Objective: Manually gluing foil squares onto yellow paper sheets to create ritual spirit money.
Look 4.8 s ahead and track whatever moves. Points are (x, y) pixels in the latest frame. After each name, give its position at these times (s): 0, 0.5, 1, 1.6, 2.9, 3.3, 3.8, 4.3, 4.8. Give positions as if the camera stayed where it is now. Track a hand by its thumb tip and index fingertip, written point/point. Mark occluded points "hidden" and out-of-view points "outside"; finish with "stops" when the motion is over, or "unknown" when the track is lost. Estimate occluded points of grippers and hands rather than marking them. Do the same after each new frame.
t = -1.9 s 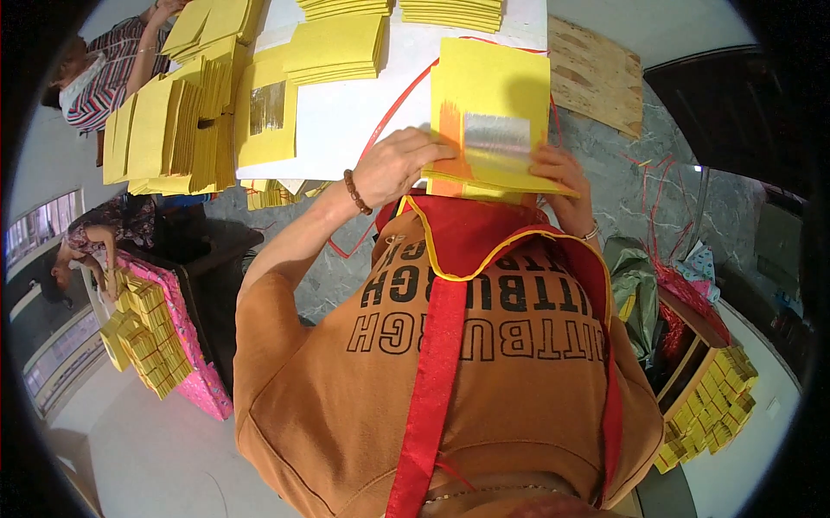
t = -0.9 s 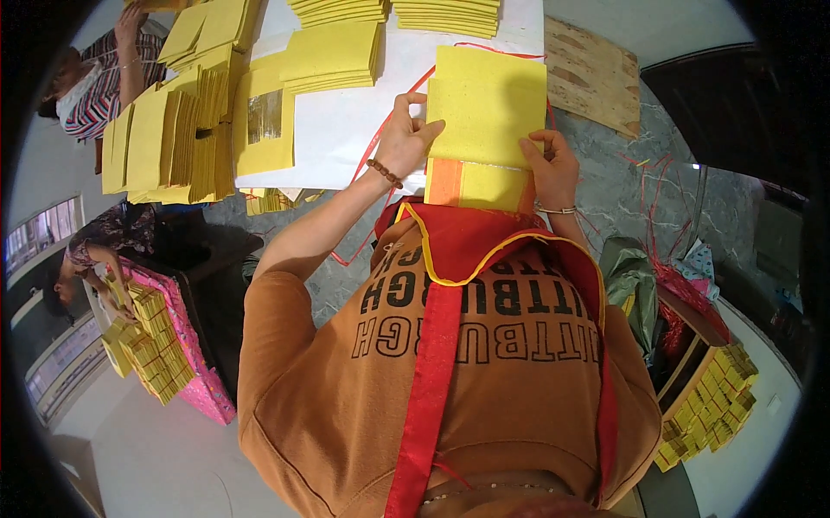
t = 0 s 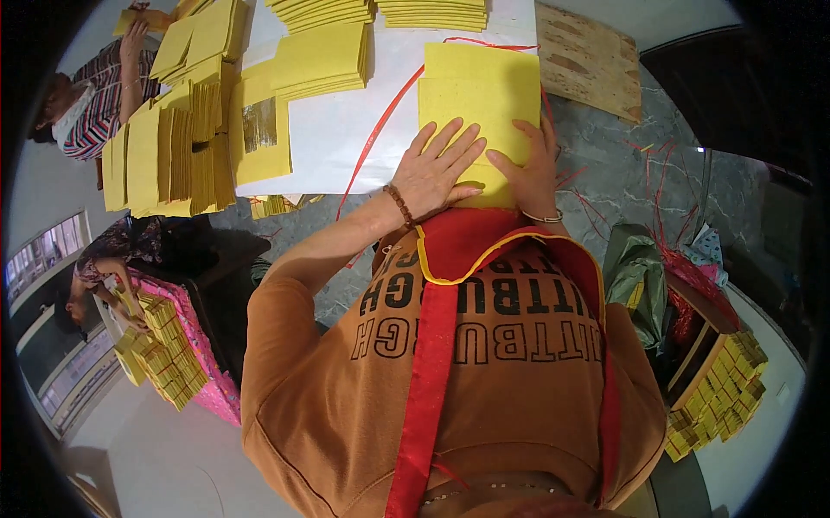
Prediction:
bunch of yellow foil-printed paper sheets: (479, 122) (479, 119) (480, 114) (327, 48) stops
right hand: (491, 153)/(515, 125) (528, 154)/(524, 138) (544, 145)/(550, 126) (524, 152)/(539, 127) (508, 165)/(517, 141) (545, 148)/(524, 143) (547, 151)/(525, 144) (524, 155)/(526, 138) (526, 164)/(525, 152)

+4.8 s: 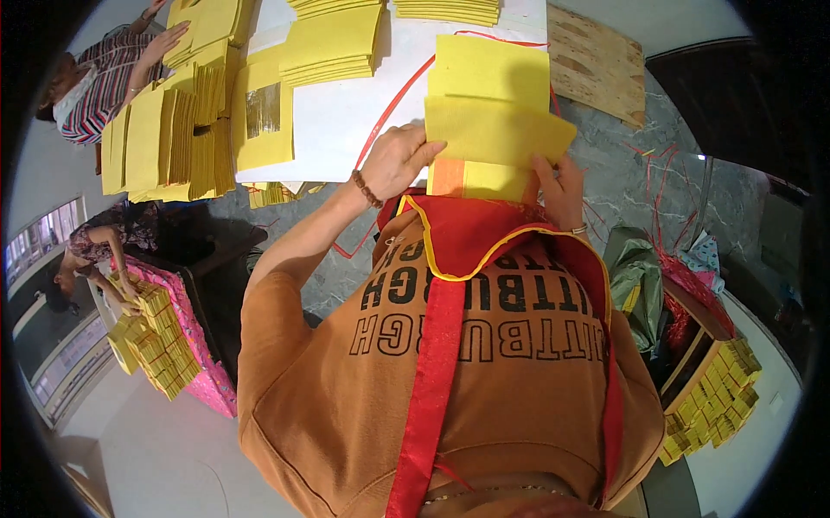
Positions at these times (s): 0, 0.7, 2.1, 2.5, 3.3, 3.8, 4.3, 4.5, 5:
bunch of yellow foil-printed paper sheets: (493, 122) (489, 112) (488, 110) (486, 112) (385, 26) (334, 35) stops
left hand: (441, 148)/(437, 141) (441, 115)/(436, 121) (484, 178)/(492, 125) (469, 165)/(490, 133) (367, 49)/(394, 13) (319, 60)/(344, 35) (322, 77)/(343, 37) (331, 72)/(349, 32) (451, 194)/(469, 166)
right hand: (533, 160)/(532, 148) (528, 128)/(547, 112) (513, 135)/(541, 109) (532, 148)/(535, 128) (552, 142)/(566, 122) (542, 145)/(553, 125) (522, 157)/(533, 135) (513, 161)/(519, 144) (520, 150)/(519, 143)

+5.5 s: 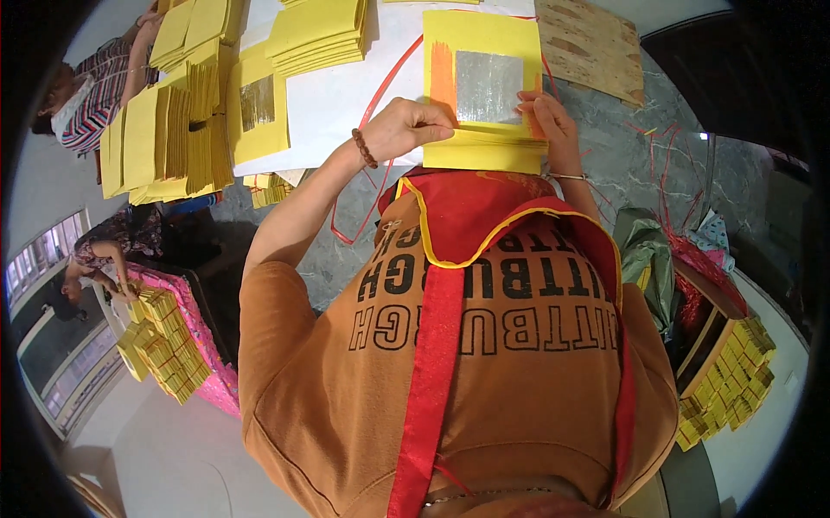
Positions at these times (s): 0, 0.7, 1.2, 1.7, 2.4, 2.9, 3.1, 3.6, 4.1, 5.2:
bunch of yellow foil-printed paper sheets: (484, 91) (483, 86) (486, 89) (485, 91) (480, 85) (479, 86) (476, 87) (479, 83) (315, 15) (313, 19)
left hand: (450, 134)/(448, 135) (447, 123)/(447, 125) (418, 119)/(450, 98) (435, 108)/(435, 113) (433, 87)/(417, 64) (482, 149)/(491, 99) (476, 141)/(488, 99) (467, 120)/(486, 88) (294, 38)/(315, 13) (448, 161)/(467, 132)
right hand: (536, 102)/(519, 107) (521, 126)/(519, 113) (534, 127)/(530, 112) (527, 115)/(527, 109) (519, 97)/(538, 83) (508, 107)/(531, 83) (510, 117)/(529, 90) (541, 112)/(553, 88) (557, 111)/(551, 98) (513, 131)/(522, 112)

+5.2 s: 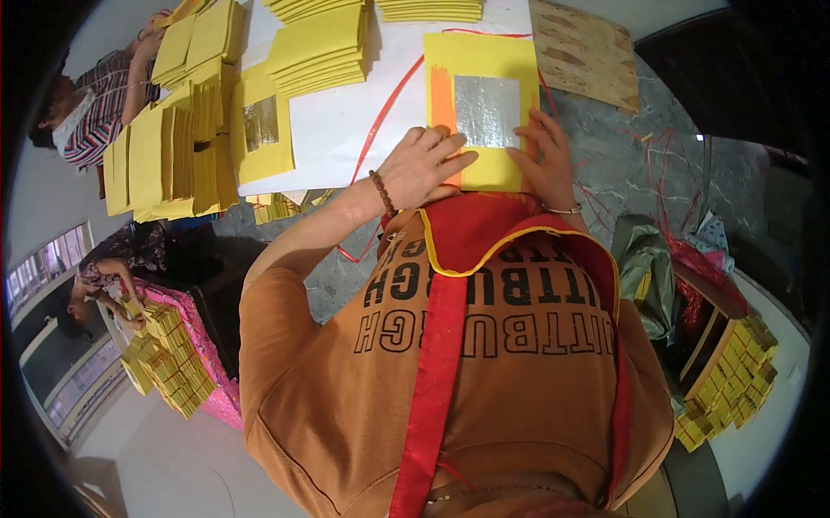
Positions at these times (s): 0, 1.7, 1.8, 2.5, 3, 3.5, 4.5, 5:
left hand: (451, 183)/(469, 155) (450, 149)/(450, 151) (450, 149)/(450, 152) (452, 150)/(453, 151) (426, 134)/(461, 113) (435, 160)/(447, 146) (467, 124)/(464, 83) (483, 168)/(494, 124)
right hand: (513, 151)/(521, 132) (555, 135)/(518, 122) (555, 134)/(519, 121) (518, 155)/(518, 128) (523, 144)/(521, 126) (521, 170)/(516, 155) (518, 117)/(528, 102) (506, 138)/(519, 114)

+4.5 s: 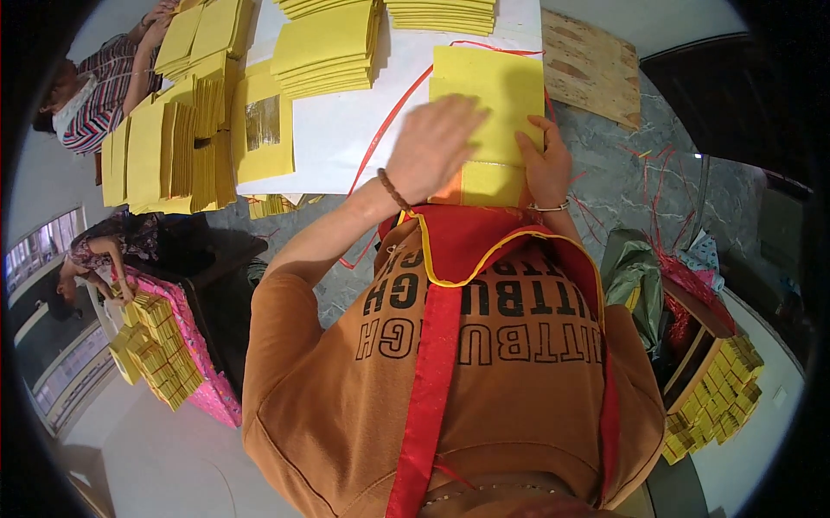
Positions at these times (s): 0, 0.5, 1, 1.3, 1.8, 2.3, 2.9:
bunch of yellow foil-printed paper sheets: (486, 122) (486, 121) (486, 123) (473, 107) (323, 37) stops
left hand: (470, 140)/(470, 100) (482, 184)/(496, 141) (472, 159)/(505, 129) (457, 124)/(484, 95) (303, 53)/(325, 30) (316, 73)/(339, 35) (343, 77)/(337, 28)
right hand: (521, 135)/(531, 119) (506, 155)/(521, 131) (532, 153)/(529, 134) (563, 149)/(561, 126) (540, 149)/(544, 131) (534, 152)/(538, 135) (533, 151)/(536, 133)

